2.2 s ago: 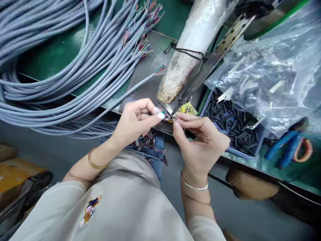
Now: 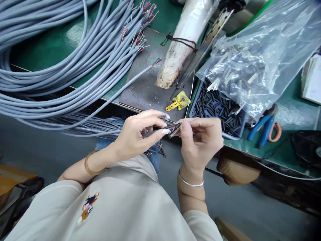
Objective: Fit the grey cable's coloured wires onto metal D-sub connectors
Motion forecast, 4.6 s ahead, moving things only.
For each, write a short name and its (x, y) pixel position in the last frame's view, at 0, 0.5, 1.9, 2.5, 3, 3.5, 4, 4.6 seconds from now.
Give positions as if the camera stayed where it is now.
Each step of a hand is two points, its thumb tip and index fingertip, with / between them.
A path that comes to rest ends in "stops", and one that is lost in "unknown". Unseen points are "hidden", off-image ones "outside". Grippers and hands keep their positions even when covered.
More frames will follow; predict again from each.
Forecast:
grey cable with coloured wires: (159, 129) (148, 134) (151, 141) (155, 136) hidden hidden hidden hidden
metal D-sub connector: (175, 130) (174, 133) (174, 137) (171, 130) hidden hidden hidden hidden
grey cable with coloured wires: hidden hidden (150, 122) (152, 129) (157, 123) stops
thin silver solder wire: (189, 104) (191, 111) (193, 112) (190, 106) (214, 125) (189, 102) stops
left hand: (167, 131)/(166, 128) (138, 133)/(137, 130) (153, 124)/(149, 124) (165, 136)/(162, 137) (168, 130)/(161, 126) (167, 130)/(165, 118) (169, 128)/(164, 122) (169, 126)/(165, 124)
right hand: (180, 124)/(184, 126) (179, 122)/(184, 131) (178, 127)/(184, 134) (174, 121)/(179, 128) (238, 142)/(204, 134) (171, 118)/(165, 118) (182, 119)/(178, 118) (175, 119)/(174, 119)

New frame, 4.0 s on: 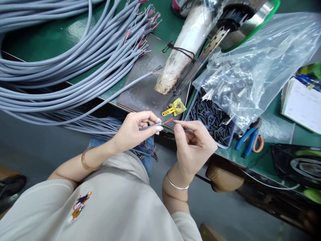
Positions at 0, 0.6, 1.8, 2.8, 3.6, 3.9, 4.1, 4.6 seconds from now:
grey cable with coloured wires: (154, 125) (154, 126) (153, 127) (151, 125) (152, 127) (151, 127) (151, 127) (142, 134)
thin silver solder wire: (186, 110) (185, 109) (178, 115) (175, 119) (176, 116) (176, 116) (176, 115) (176, 113)
left hand: (164, 132)/(160, 126) (164, 131)/(160, 128) (157, 128)/(159, 131) (158, 128)/(155, 127) (157, 128)/(155, 130) (157, 129)/(156, 131) (157, 130)/(155, 131) (146, 139)/(145, 136)
right hand: (177, 124)/(173, 123) (171, 124)/(169, 124) (165, 125)/(166, 128) (158, 130)/(157, 126) (168, 125)/(166, 128) (167, 125)/(165, 122) (167, 125)/(165, 125) (150, 137)/(149, 137)

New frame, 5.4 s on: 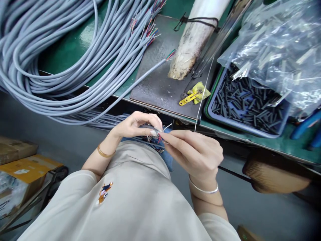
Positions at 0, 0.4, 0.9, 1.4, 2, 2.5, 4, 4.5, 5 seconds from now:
grey cable with coloured wires: (153, 131) (157, 130) (160, 123) (162, 120) (162, 121) (162, 115) (157, 121) (157, 125) (178, 144)
thin silver solder wire: (198, 117) (196, 105) (192, 103) (193, 103) (195, 102) (198, 107) (200, 105) (216, 106) (284, 97)
left hand: (156, 137)/(159, 135) (162, 135)/(160, 131) (173, 133)/(167, 121) (176, 120)/(172, 124) (178, 122)/(170, 124) (175, 118)/(164, 120) (165, 122)/(162, 125) (168, 123)/(163, 129) (188, 148)/(180, 153)
right hand: (165, 139)/(160, 136) (170, 130)/(168, 131) (172, 122)/(170, 122) (176, 119)/(176, 122) (179, 120)/(176, 123) (184, 125)/(180, 115) (164, 124)/(168, 114) (206, 127)/(195, 129) (281, 108)/(283, 112)

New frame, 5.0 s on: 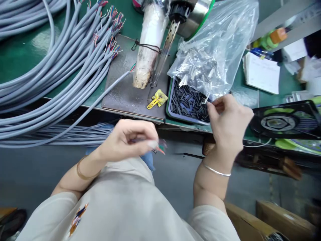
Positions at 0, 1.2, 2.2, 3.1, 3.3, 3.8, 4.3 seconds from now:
grey cable with coloured wires: (149, 142) (138, 120) (149, 130) (137, 115) (137, 112) (137, 109) (138, 109)
metal D-sub connector: hidden (183, 97) (157, 124) (152, 108) (152, 105) stops
thin silver solder wire: (207, 98) hidden (165, 100) (164, 94) (165, 91) stops
left hand: (157, 144)/(152, 149) (146, 120)/(142, 124) (158, 130)/(154, 133) (145, 116)/(140, 120) (146, 111)/(142, 116) (146, 108)/(143, 113) (147, 110)/(143, 114)
right hand: (207, 105)/(208, 107) (185, 100)/(186, 102) (160, 121)/(165, 125) (157, 115)/(157, 118) (154, 113)/(156, 119) (152, 110)/(154, 113) (154, 113)/(155, 116)

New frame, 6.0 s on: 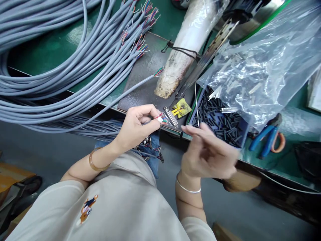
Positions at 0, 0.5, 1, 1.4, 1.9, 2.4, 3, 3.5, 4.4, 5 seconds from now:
metal D-sub connector: (171, 117) (170, 112) (170, 112) (171, 110) (167, 112) (169, 109) (166, 112) (167, 108) (171, 115) (169, 109)
thin silver solder wire: (198, 114) (191, 103) (189, 104) (188, 104) (189, 104) (185, 105) (186, 106) (184, 107) (204, 114) (192, 102)
left hand: (163, 122)/(157, 125) (164, 118)/(160, 123) (165, 117)/(161, 122) (163, 117)/(161, 121) (163, 118)/(160, 122) (163, 116)/(160, 120) (167, 120)/(159, 120) (164, 116)/(156, 117) (164, 121)/(158, 122) (167, 114)/(159, 117)
right hand: (190, 134)/(200, 133) (172, 126)/(175, 129) (172, 125)/(175, 128) (171, 123)/(173, 126) (171, 124)/(174, 128) (169, 121)/(171, 123) (171, 123)/(173, 125) (168, 121)/(170, 123) (196, 136)/(202, 132) (170, 121)/(173, 125)

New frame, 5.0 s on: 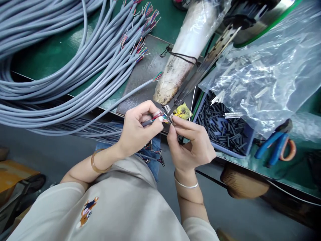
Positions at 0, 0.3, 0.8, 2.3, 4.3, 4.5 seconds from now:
grey cable with coloured wires: (151, 120) (150, 121) (153, 124) (151, 120) (152, 133) (147, 141)
metal D-sub connector: (168, 114) (166, 117) (164, 116) (165, 114) (167, 134) (169, 142)
thin silver solder wire: (192, 108) (190, 111) (191, 109) (185, 110) (206, 131) (191, 116)
left hand: (165, 120)/(156, 123) (163, 122)/(156, 123) (167, 131)/(157, 125) (166, 122)/(156, 121) (165, 143)/(156, 137) (163, 147)/(158, 144)
right hand: (169, 126)/(171, 131) (165, 130)/(167, 134) (169, 128)/(170, 132) (167, 124)/(170, 131) (192, 147)/(191, 155) (174, 138)/(177, 143)

